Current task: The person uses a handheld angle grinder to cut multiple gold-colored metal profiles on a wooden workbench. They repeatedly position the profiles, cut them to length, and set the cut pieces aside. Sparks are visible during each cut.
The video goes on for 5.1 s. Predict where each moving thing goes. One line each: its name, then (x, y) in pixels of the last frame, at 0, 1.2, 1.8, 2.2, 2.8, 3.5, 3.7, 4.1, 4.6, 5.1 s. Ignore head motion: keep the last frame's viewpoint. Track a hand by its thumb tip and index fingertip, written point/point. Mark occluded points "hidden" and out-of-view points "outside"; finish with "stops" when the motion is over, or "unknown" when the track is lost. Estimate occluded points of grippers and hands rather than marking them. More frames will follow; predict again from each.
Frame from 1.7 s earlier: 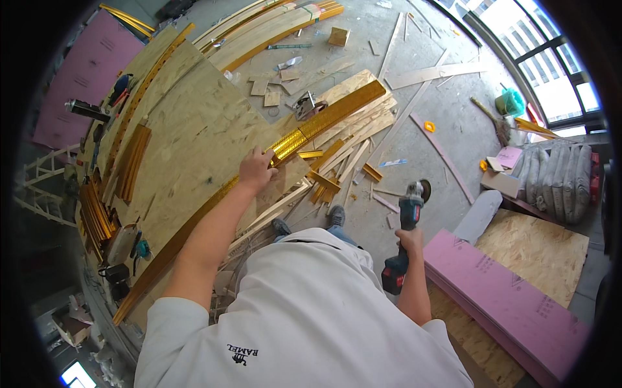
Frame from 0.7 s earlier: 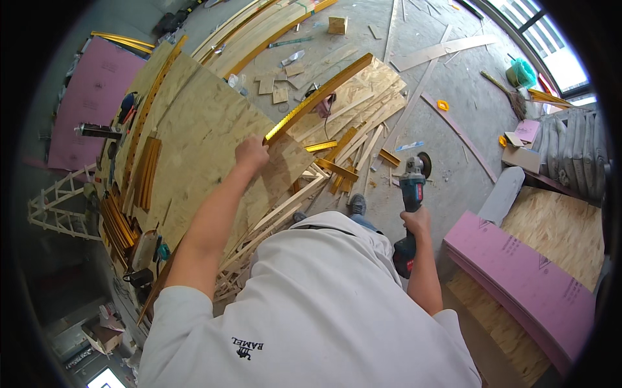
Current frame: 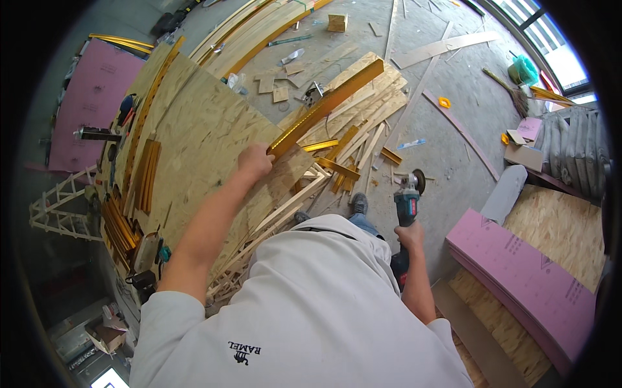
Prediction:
blue cordless angle grinder: (406, 213) (307, 158) (308, 157) (308, 155) (374, 150) (365, 148) (344, 139) (300, 144) stops
right hand: (399, 228)/(404, 227) (316, 181)/(325, 172) (318, 181)/(327, 173) (317, 180)/(326, 172) (362, 169)/(374, 162) (358, 166)/(367, 159) (342, 160)/(353, 153) (309, 164)/(317, 156) (308, 167)/(315, 160) (308, 168)/(315, 161)

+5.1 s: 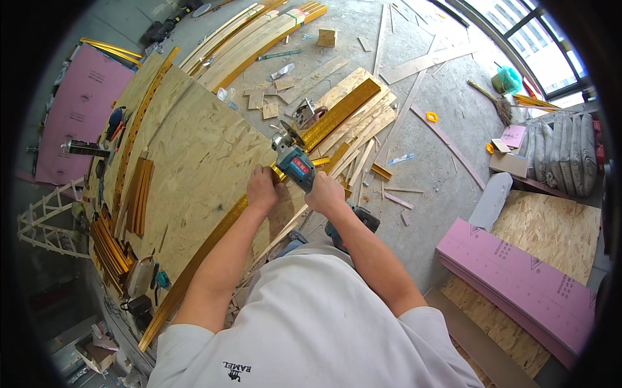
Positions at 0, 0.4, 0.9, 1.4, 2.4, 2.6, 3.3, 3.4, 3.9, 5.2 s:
blue cordless angle grinder: (300, 171) (300, 171) (302, 172) (303, 170) (307, 174) (307, 175) (326, 167) (357, 163) (422, 228) (417, 246)
long gold metal profile: (275, 173) (275, 173) (277, 172) (277, 170) (280, 169) (279, 170) (249, 197) (246, 201) (223, 233) (228, 231)
left hand: (279, 186)/(270, 175) (280, 186)/(270, 174) (280, 185)/(272, 174) (280, 183)/(273, 174) (281, 181)/(274, 173) (279, 182)/(273, 173) (283, 183)/(272, 171) (285, 182)/(274, 169) (276, 206)/(259, 188) (226, 238)/(221, 236)
right hand: (313, 193)/(319, 185) (315, 193)/(318, 184) (316, 195)/(321, 188) (318, 194)/(322, 187) (321, 198)/(327, 192) (320, 199)/(326, 192) (331, 193)/(342, 184) (356, 190)/(364, 183) (414, 249)/(419, 249) (407, 262)/(413, 264)

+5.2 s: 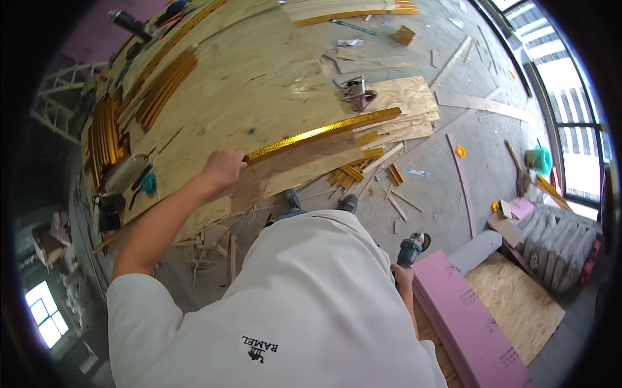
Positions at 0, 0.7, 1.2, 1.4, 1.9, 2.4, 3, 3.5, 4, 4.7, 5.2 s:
blue cordless angle grinder: (407, 255) (397, 267) (395, 267) (397, 263) (410, 240) (391, 155) (350, 138) (351, 141) stops
long gold metal profile: (248, 158) (308, 137) (305, 131) (308, 132) (273, 143) stops
left hand: (243, 164)/(238, 160) (309, 136)/(303, 133) (302, 126)/(300, 122) (305, 134)/(305, 125) (315, 143)/(317, 125) (321, 142)/(323, 129) stops
right hand: (393, 265)/(396, 270) (383, 276)/(385, 281) (381, 274)/(383, 279) (382, 271)/(384, 276) (395, 252)/(398, 254) (383, 178)/(395, 171) (351, 163)/(362, 157) (350, 168)/(362, 164) (352, 170)/(363, 165) stops

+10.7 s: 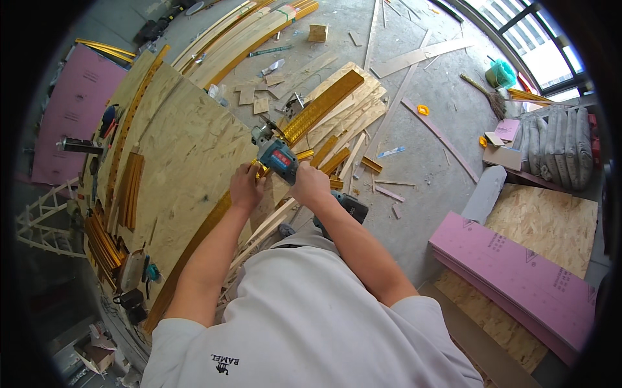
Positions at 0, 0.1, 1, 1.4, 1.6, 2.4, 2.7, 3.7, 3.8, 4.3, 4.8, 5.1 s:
blue cordless angle grinder: (283, 163) (284, 162) (289, 166) (290, 166) (292, 166) (298, 171) (301, 172) (306, 169) (306, 169) (304, 165) (298, 161) (298, 160)
right hand: (298, 183)/(302, 176) (300, 183)/(305, 175) (302, 188)/(308, 180) (304, 189)/(309, 180) (306, 191)/(314, 181) (311, 197)/(320, 185) (313, 197)/(321, 186) (318, 194)/(327, 186) (318, 193)/(326, 186) (317, 190)/(325, 183) (311, 185)/(318, 178) (311, 184)/(319, 176)

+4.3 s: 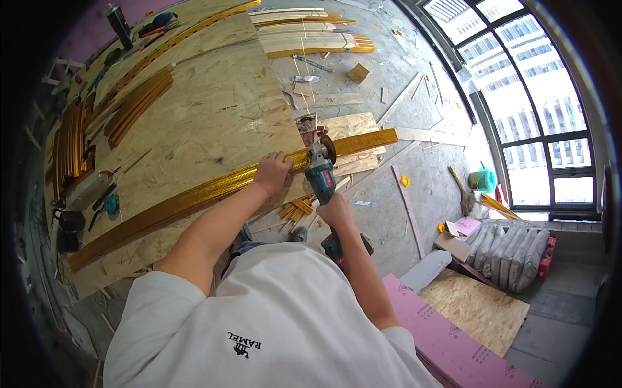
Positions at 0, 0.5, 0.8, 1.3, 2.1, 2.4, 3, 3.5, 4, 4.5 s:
blue cordless angle grinder: (323, 181) (319, 175) (320, 175) (322, 171) (327, 168) (373, 184) (363, 283) (362, 283) (372, 268) (370, 218)
long gold metal profile: (246, 177) (246, 177) (247, 177) (249, 176) (249, 178) (246, 172) (280, 158) (273, 153) (278, 159) (278, 155)
left hand: (287, 174)/(288, 164) (287, 175)/(288, 165) (287, 174)/(289, 165) (288, 175)/(290, 164) (289, 173)/(291, 166) (284, 176)/(287, 162) (276, 170)/(278, 159) (272, 160)/(272, 154) (278, 166)/(275, 158) (278, 161)/(276, 153)
right hand: (324, 208)/(331, 205) (322, 201)/(327, 198) (322, 201)/(329, 197) (324, 197)/(333, 195) (327, 192)/(337, 188) (359, 197)/(366, 195) (350, 292)/(353, 297) (350, 292)/(351, 295) (363, 280)/(365, 283) (363, 232)/(370, 227)

